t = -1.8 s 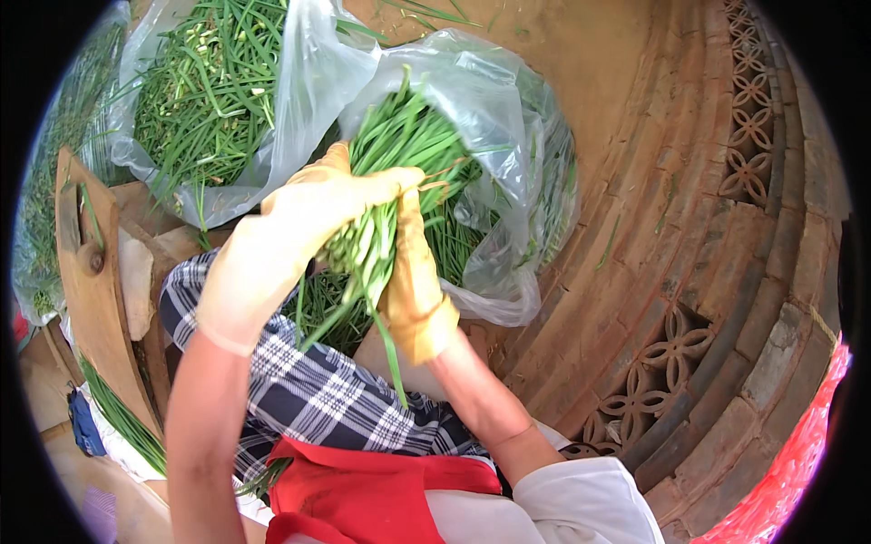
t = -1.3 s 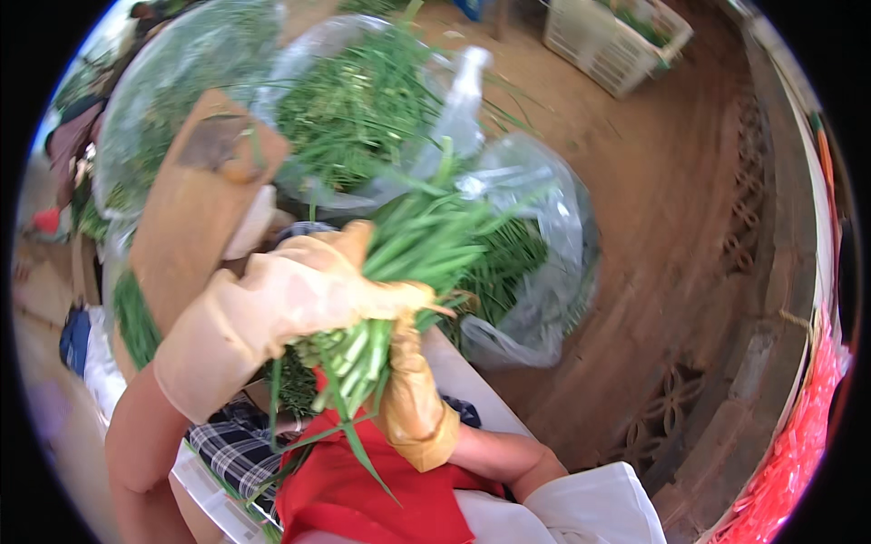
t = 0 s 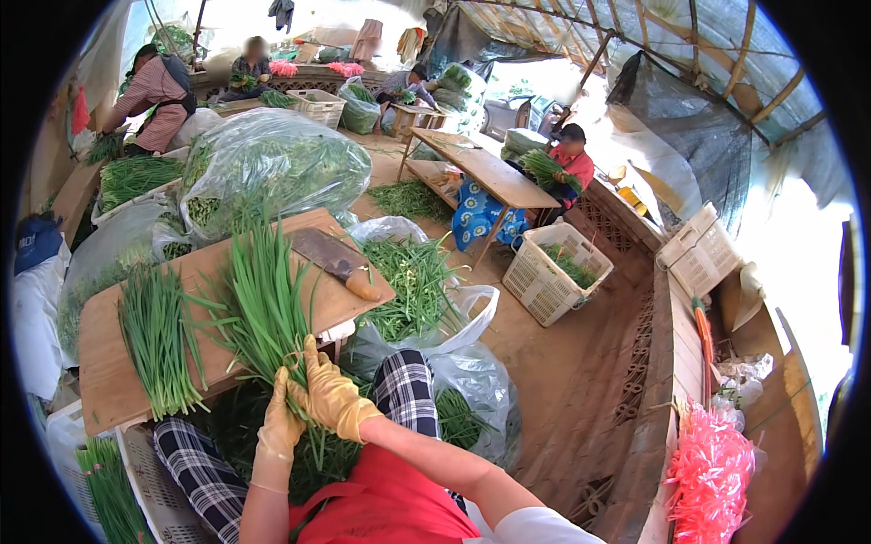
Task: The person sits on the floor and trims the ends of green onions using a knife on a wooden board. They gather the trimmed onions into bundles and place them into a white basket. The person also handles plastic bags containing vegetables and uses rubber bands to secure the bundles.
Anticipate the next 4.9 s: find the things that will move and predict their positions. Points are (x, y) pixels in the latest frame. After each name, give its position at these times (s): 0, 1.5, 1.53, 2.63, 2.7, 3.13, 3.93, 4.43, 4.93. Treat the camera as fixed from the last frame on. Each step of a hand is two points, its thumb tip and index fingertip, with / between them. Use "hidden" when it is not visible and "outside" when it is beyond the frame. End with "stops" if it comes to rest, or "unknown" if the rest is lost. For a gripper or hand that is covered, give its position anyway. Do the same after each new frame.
bunch of green onions: (268, 310) (282, 337) (278, 340) (311, 355) (310, 350) (289, 285) (279, 208) (203, 211) (265, 301)
left hand: (277, 370)/(301, 360) (298, 378)/(315, 367) (295, 378)/(313, 367) (290, 397)/(330, 391) (286, 390)/(317, 382) (294, 295)/(301, 288) (282, 243)/(260, 199) (259, 244)/(253, 229) (261, 280)/(241, 251)
right hand: (288, 387)/(315, 338) (251, 244)/(246, 245) (273, 218)/(268, 217) (307, 306)/(286, 313) (294, 300)/(278, 305) (268, 247)/(266, 250) (260, 231)/(271, 190) (225, 214)/(216, 183) (224, 331)/(222, 325)

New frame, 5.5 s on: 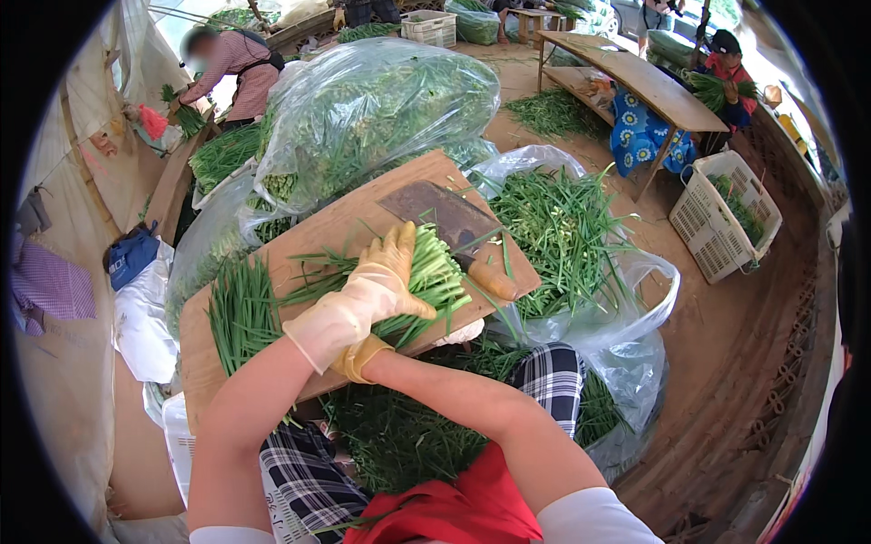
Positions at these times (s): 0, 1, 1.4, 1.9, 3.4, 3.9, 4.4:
bunch of green onions: (365, 288) (354, 312) (360, 315) (349, 304) (343, 304) (350, 304) (349, 300)
cleaver with wooden handle: (452, 228) (452, 228) (452, 228) (474, 208) (452, 273) (435, 258) (402, 244)
left hand: (429, 314)/(404, 222) (420, 305)/(399, 226) (422, 298)/(401, 225) (423, 291)/(398, 230) (450, 295)/(415, 228) (457, 294)/(423, 233) (452, 294)/(427, 250)
right hand: (334, 359)/(320, 342) (499, 243)/(504, 227) (543, 222)/(554, 200) (493, 251)/(489, 218) (495, 346)/(498, 314) (502, 310)/(500, 301) (478, 304)/(475, 285)

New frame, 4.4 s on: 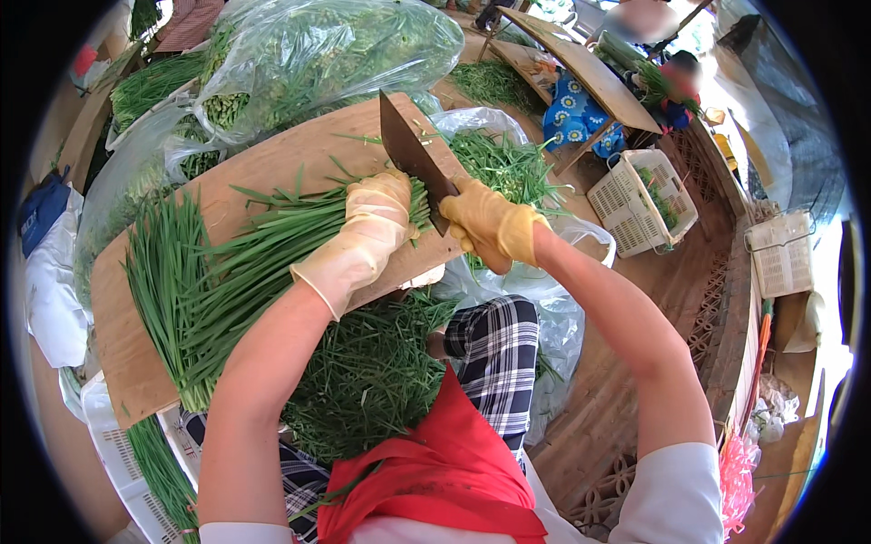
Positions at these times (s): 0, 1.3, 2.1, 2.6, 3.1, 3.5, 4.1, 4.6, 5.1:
bunch of green onions: (293, 242) (275, 264) (381, 364) (390, 362) (281, 203) (291, 158) (411, 395) (347, 244) (538, 345)
left hand: (410, 238)/(387, 190) (407, 366)/(389, 337) (361, 379)/(403, 368) (380, 391)/(420, 369) (410, 405)/(301, 130) (349, 184)/(316, 104) (443, 300)/(485, 299) outside (771, 182)/(753, 136)
right hand: (453, 247)/(448, 228) (316, 150)/(334, 118) (397, 346)/(434, 327) (402, 290)/(384, 230) (105, 206)/(105, 133) (201, 113)/(213, 100) (476, 272)/(406, 253) (422, 348)/(405, 302) (404, 378)/(391, 346)

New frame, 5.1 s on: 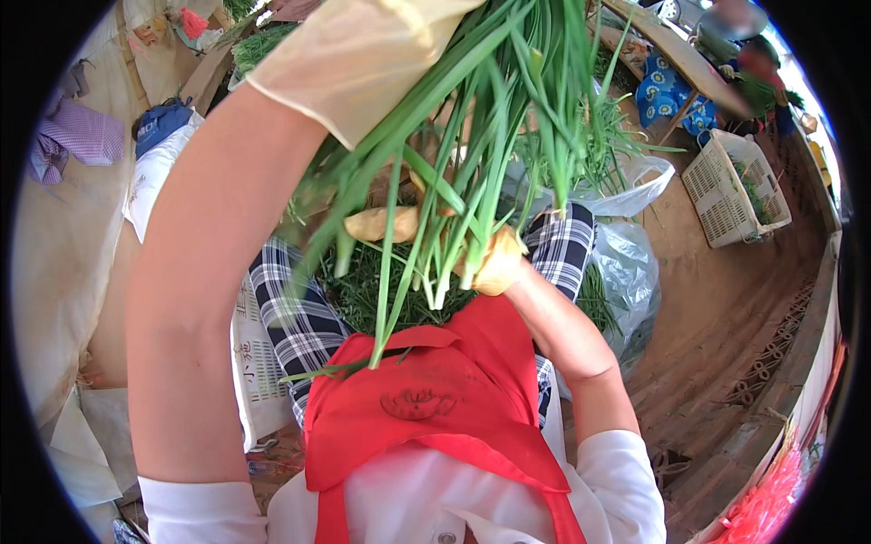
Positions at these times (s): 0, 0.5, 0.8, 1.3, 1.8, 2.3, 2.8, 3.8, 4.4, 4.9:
bunch of green onions: (490, 95) (429, 157) (416, 117) (378, 116) (270, 164) (260, 210) (234, 231) (226, 273) (234, 262) (238, 253)
left hand: outside outside outside outside (176, 65)/(204, 34) (144, 135)/(151, 124) (99, 165)/(101, 155) (73, 210)/(74, 201) (85, 207)/(87, 189) (94, 189)/(96, 170)
right hand: (438, 230)/(433, 200) (458, 171)/(443, 149) (433, 207)/(419, 186) (394, 243)/(383, 215) (452, 221)/(445, 232) (432, 169)/(412, 182) (364, 259)/(346, 226) (363, 232)/(359, 196) (381, 206)/(382, 193) (391, 211)/(391, 211)

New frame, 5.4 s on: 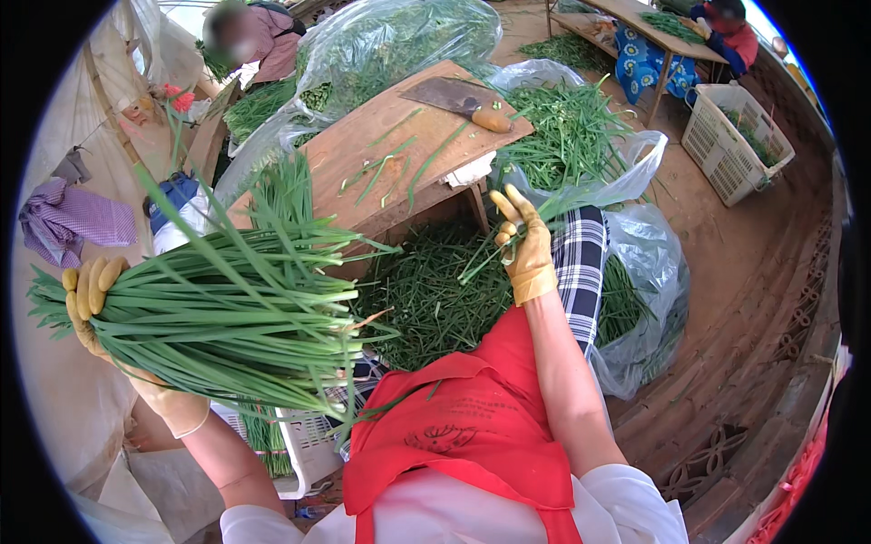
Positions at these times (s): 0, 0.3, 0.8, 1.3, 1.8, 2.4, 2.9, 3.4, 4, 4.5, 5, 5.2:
bunch of green onions: (218, 316) (229, 321) (232, 311) (235, 283) (235, 281) (236, 295) (229, 313) (223, 318) (232, 308) (217, 311) stops
left hand: (72, 299)/(71, 291) (80, 282)/(79, 279) (98, 260)/(97, 276) (113, 241)/(117, 233) (120, 243)/(123, 237) (113, 264)/(113, 269) (99, 264)/(106, 319) (93, 279)/(98, 313) (104, 269)/(107, 302) (98, 274)/(100, 302) (101, 273)/(107, 310) (105, 271)/(107, 298)
right hand: (522, 198)/(507, 186) (368, 276)/(356, 269) (329, 373)/(327, 374) (419, 293)/(381, 310) (430, 261)/(416, 269) (469, 231)/(452, 229) (349, 302)/(342, 268) (346, 264)/(341, 259) (339, 256)/(322, 265) (433, 249)/(421, 248) (368, 284)/(359, 286) (366, 298)/(359, 282)

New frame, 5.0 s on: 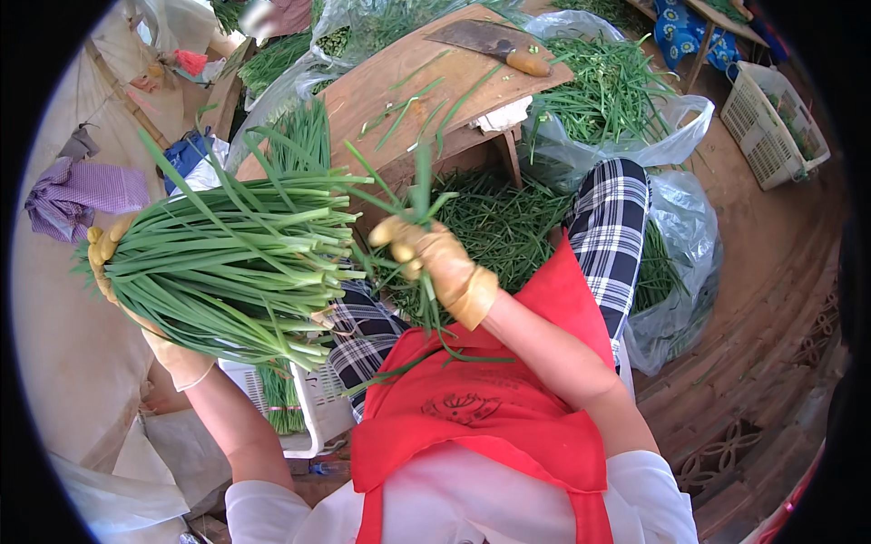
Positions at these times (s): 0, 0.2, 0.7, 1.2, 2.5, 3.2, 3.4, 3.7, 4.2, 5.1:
bunch of green onions: (225, 265) (228, 264) (231, 259) (238, 236) (211, 254) (226, 260) (219, 263) (216, 269) (234, 245) (375, 174)
left hand: (98, 239)/(106, 277) (103, 236)/(106, 264) (104, 239)/(105, 254) (112, 212)/(117, 216) (94, 236)/(98, 243) (97, 240)/(94, 219) (90, 247)/(88, 229) (87, 245)/(90, 250) (102, 197)/(113, 163) (371, 82)/(410, 35)
right hand: (390, 232)/(380, 234) (387, 248)/(381, 231) (431, 216)/(421, 219) (364, 234)/(349, 226) (452, 254)/(465, 214) (367, 229)/(348, 219) (414, 225)/(410, 219) (472, 189)/(467, 193) (429, 179)/(422, 151) (355, 176)/(328, 184)

